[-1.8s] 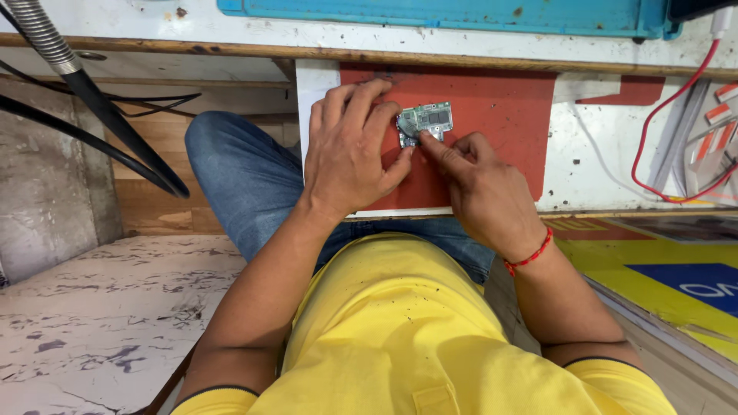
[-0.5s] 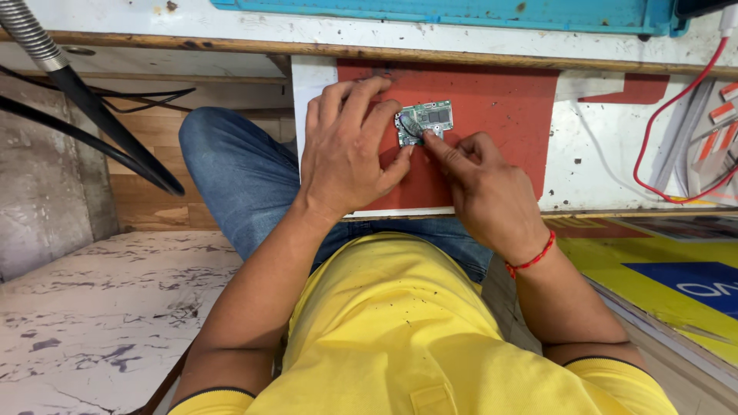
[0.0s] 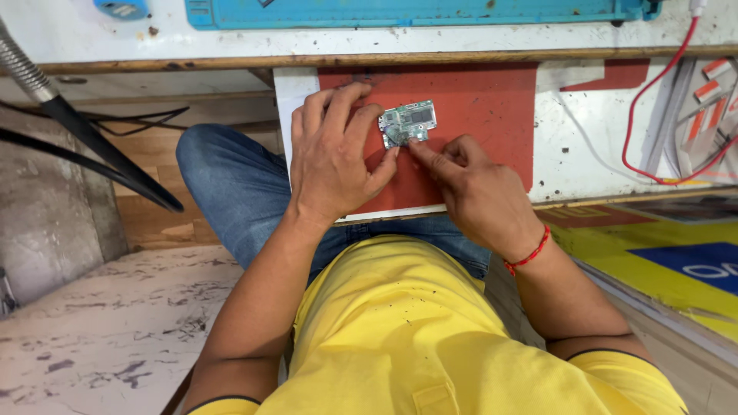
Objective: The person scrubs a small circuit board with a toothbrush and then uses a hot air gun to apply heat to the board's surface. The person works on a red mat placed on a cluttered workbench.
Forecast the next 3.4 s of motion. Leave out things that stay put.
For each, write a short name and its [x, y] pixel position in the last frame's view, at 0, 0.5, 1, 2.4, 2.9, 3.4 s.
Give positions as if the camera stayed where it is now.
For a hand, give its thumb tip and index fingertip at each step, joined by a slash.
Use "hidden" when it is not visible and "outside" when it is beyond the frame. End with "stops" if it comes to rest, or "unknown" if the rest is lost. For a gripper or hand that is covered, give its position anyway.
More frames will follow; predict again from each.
purple and green toothbrush: [404, 139] [413, 130] [429, 115] [421, 118] [417, 119] [432, 112]
right hand: [444, 176]/[417, 144] [449, 165]/[417, 130] [448, 146]/[434, 113] [445, 155]/[427, 120] [445, 157]/[420, 118] [447, 144]/[436, 111]

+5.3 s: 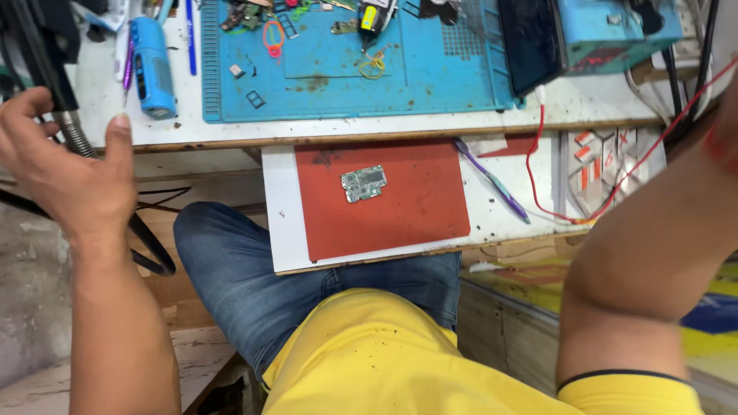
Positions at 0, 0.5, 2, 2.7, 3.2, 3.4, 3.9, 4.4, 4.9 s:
black hot air gun with hose: [44, 63] [45, 77] [236, 227] [268, 219] [289, 224] [292, 220] [272, 217] [256, 226] [273, 231]
left hand: [112, 140]/[51, 111] [71, 90]/[45, 78] [268, 213]/[276, 194] [307, 205]/[308, 193] [310, 211]/[306, 196] [315, 208]/[313, 194] [309, 209]/[310, 198] [291, 201]/[287, 190] [310, 203]/[302, 191]

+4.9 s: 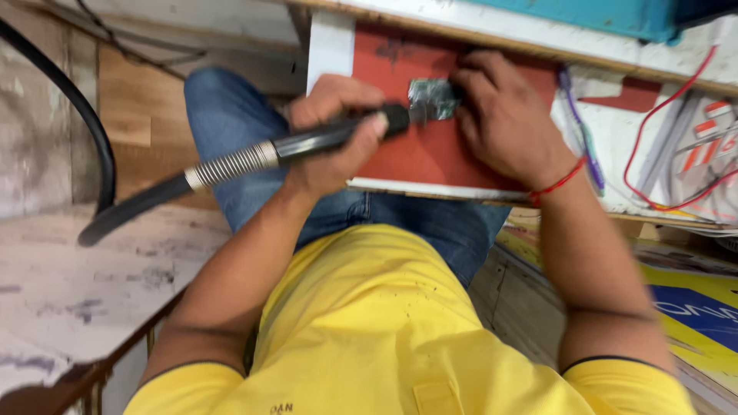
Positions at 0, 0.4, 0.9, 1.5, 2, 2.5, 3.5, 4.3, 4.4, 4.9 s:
black hot air gun with hose: [340, 134] [316, 131] [320, 136] [291, 117] [289, 113] [303, 123] [319, 139] [349, 141] [339, 130] [327, 123]
left hand: [378, 113]/[370, 94] [351, 106]/[345, 92] [361, 112]/[355, 94] [332, 94]/[328, 82] [337, 97]/[334, 84] [348, 109]/[344, 92] [353, 119]/[345, 99] [385, 128]/[379, 108] [381, 126]/[376, 107] [373, 119]/[367, 103]
right hand: [460, 106]/[453, 69] [444, 106]/[427, 75] [441, 108]/[426, 71] [442, 107]/[432, 73] [448, 112]/[437, 79] [447, 109]/[437, 76] [439, 104]/[434, 74] [461, 124]/[461, 92] stops

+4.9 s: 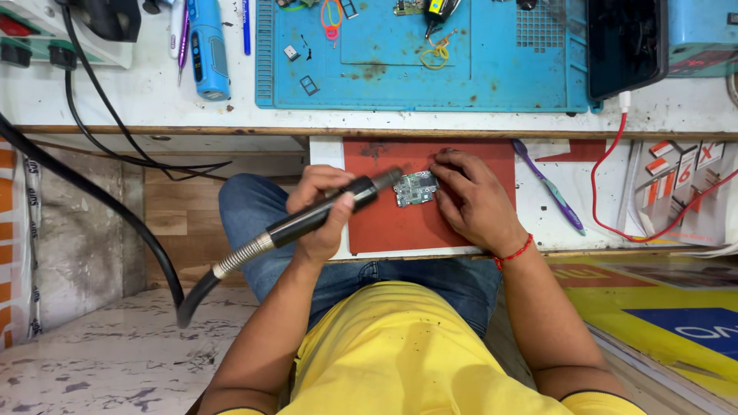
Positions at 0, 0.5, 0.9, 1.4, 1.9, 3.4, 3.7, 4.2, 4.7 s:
black hot air gun with hose: [323, 212] [333, 215] [334, 220] [339, 220] [328, 215] [342, 222] [337, 218] stops

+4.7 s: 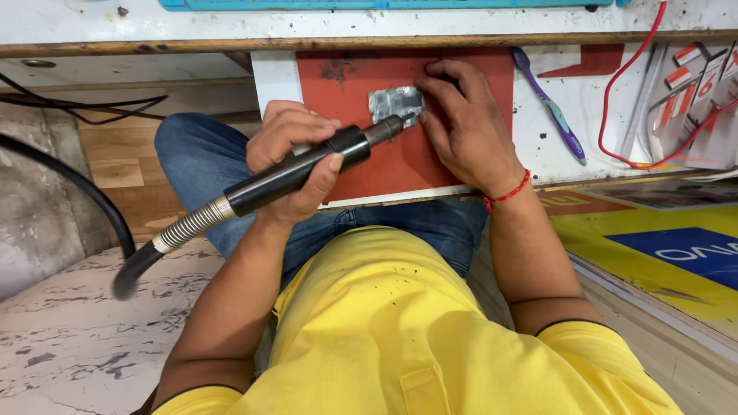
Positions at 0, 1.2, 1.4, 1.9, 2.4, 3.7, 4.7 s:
black hot air gun with hose: [297, 172] [291, 156] [282, 151] [280, 145] [274, 148] [273, 154] [290, 159]
left hand: [335, 146]/[322, 124] [325, 139]/[319, 120] [324, 137]/[318, 122] [323, 132]/[315, 118] [314, 136]/[306, 120] [316, 132]/[306, 119] [334, 147]/[323, 126]
right hand: [426, 117]/[424, 83] [422, 121]/[423, 84] [422, 120]/[421, 84] [417, 121]/[413, 78] [408, 122]/[406, 79] [413, 116]/[408, 83] [413, 114]/[407, 81]

